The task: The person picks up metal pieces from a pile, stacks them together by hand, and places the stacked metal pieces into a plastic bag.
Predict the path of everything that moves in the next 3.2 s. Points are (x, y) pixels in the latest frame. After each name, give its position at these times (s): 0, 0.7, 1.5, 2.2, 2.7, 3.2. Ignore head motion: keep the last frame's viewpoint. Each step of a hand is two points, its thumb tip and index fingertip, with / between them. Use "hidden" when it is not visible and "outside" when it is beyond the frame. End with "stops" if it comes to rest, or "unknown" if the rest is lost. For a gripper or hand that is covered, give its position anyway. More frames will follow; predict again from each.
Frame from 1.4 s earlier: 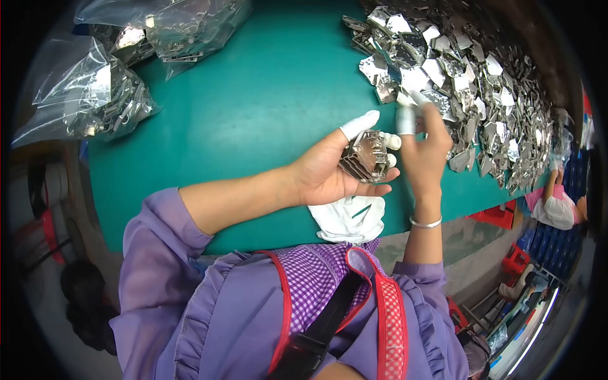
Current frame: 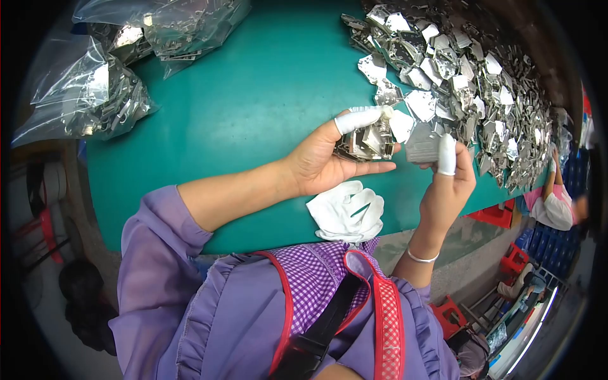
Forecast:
stack of shiny metal pieces: (366, 141) (361, 134) (377, 150) (376, 159) (381, 163) (382, 159)
flat shiny metal piece: (423, 144) (411, 118) hidden hidden hidden hidden
left hand: (361, 108)/(385, 116) (351, 96)/(383, 109) (371, 118)/(386, 115) (383, 129)/(390, 128) (403, 168)/(396, 134) (404, 188)/(396, 122)
right hand: (442, 146)/(438, 143) (433, 114)/(424, 105) (360, 171)/(394, 115) (369, 182)/(393, 133) (367, 179)/(394, 131) (377, 179)/(396, 139)

